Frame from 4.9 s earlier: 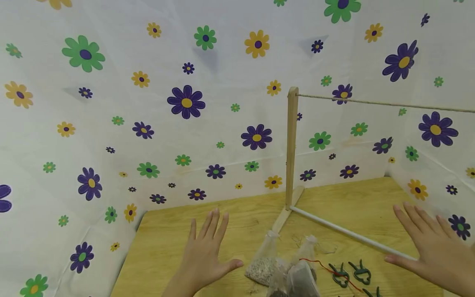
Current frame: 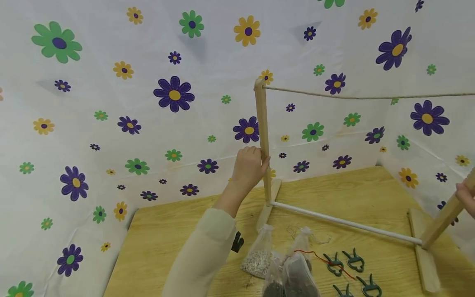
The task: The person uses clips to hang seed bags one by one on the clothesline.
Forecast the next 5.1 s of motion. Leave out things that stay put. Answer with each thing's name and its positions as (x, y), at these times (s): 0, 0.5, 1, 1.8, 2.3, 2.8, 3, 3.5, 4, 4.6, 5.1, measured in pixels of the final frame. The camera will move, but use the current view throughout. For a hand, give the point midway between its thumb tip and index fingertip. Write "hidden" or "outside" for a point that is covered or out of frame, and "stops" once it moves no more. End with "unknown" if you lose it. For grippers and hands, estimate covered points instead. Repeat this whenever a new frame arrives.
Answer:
wooden clothesline rack: (344, 222) (328, 218) (309, 214) (287, 217) (280, 217) stops
left hand: (256, 157) (239, 162) (220, 169) (199, 185) (192, 186) (195, 193) (199, 202) (235, 227) (274, 259) (279, 259) (281, 264)

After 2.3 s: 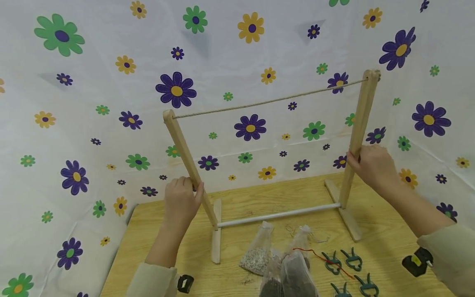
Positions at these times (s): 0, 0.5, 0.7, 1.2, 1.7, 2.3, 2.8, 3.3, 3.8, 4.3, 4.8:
seed bag with red drawstring: (296, 275) (296, 275) (296, 275) (296, 275) (296, 275) (301, 277) (301, 277) (303, 280) (306, 281) (308, 282) (308, 284)
green plant clip: (353, 260) (353, 260) (353, 260) (353, 260) (353, 260) (353, 260) (353, 260) (354, 257) (353, 248) (347, 236) (343, 238)
left hand: (193, 183) (196, 190) (199, 199) (235, 224) (273, 256) (278, 256) (280, 261) (285, 261) (292, 263) stops
right hand: (338, 158) (338, 164) (340, 173) (337, 203) (335, 225) (330, 248) (329, 246) (331, 243) (336, 240) (332, 237) (326, 237)

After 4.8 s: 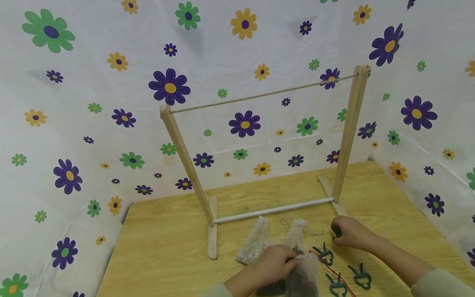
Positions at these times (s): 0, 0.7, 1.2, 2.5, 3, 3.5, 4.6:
seed bag with red drawstring: (303, 276) (305, 269) (303, 253) (295, 192) (302, 165) (309, 138) (320, 124)
green plant clip: (336, 230) (333, 214) (329, 199) (327, 148) (328, 120) (329, 90) (327, 95)
left hand: (289, 257) (292, 250) (292, 234) (285, 174) (290, 147) (295, 118) (304, 101)
right hand: (320, 231) (316, 215) (312, 201) (311, 152) (312, 127) (313, 91) (308, 90)

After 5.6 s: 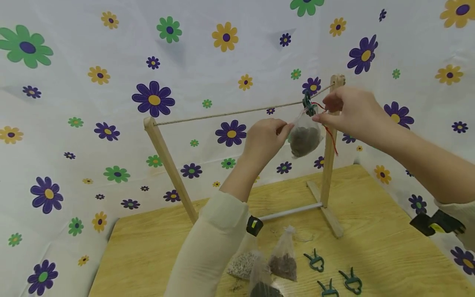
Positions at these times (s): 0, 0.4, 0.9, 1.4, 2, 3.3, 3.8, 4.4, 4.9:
green plant clip: (315, 261) (315, 261) (315, 261) (315, 261) (315, 261) (316, 260) (321, 254) (317, 251) (314, 240)
left hand: (280, 129) (275, 161) (271, 202) (261, 226) (251, 250) (249, 267) (249, 268) (248, 270) (253, 271)
right hand: (306, 114) (306, 145) (301, 174) (297, 202) (295, 231) (296, 249) (301, 243) stops

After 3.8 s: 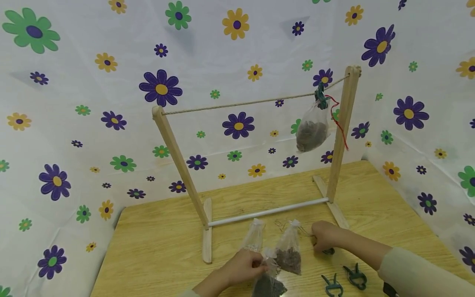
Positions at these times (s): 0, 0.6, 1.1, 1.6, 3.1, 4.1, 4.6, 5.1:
mesh bag of dark green seeds: (268, 280) (268, 281) (269, 281) (268, 280) (264, 236) (265, 205) (272, 186) (276, 159)
green plant clip: (327, 249) (323, 247) (320, 235) (318, 226) (312, 198) (296, 169) (294, 145) (290, 126)
left hand: (253, 261) (253, 263) (257, 264) (255, 264) (257, 225) (254, 194) (261, 174) (262, 145)
right hand: (305, 238) (309, 241) (306, 239) (303, 226) (298, 203) (283, 170) (280, 146) (278, 129)

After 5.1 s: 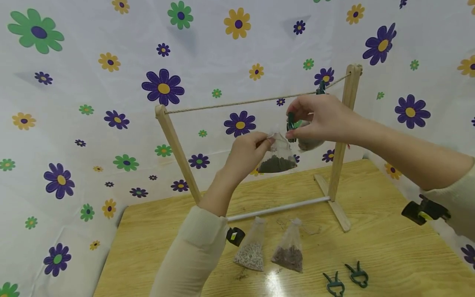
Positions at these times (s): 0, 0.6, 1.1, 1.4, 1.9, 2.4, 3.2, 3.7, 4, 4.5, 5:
mesh bag of dark green seeds: (278, 158) (282, 143) (281, 136) stops
green plant clip: (291, 125) (286, 90) (280, 90) (276, 98) (284, 100) (285, 98) (285, 107) stops
left hand: (264, 144) (271, 128) (269, 118) (270, 118) (266, 115) (269, 117) (262, 141) (261, 157) (265, 171) (265, 189) (268, 209)
right hand: (279, 128) (276, 92) (272, 89) (269, 95) (275, 97) (273, 98) (281, 104) (287, 133) (288, 160) (296, 191) (309, 223)

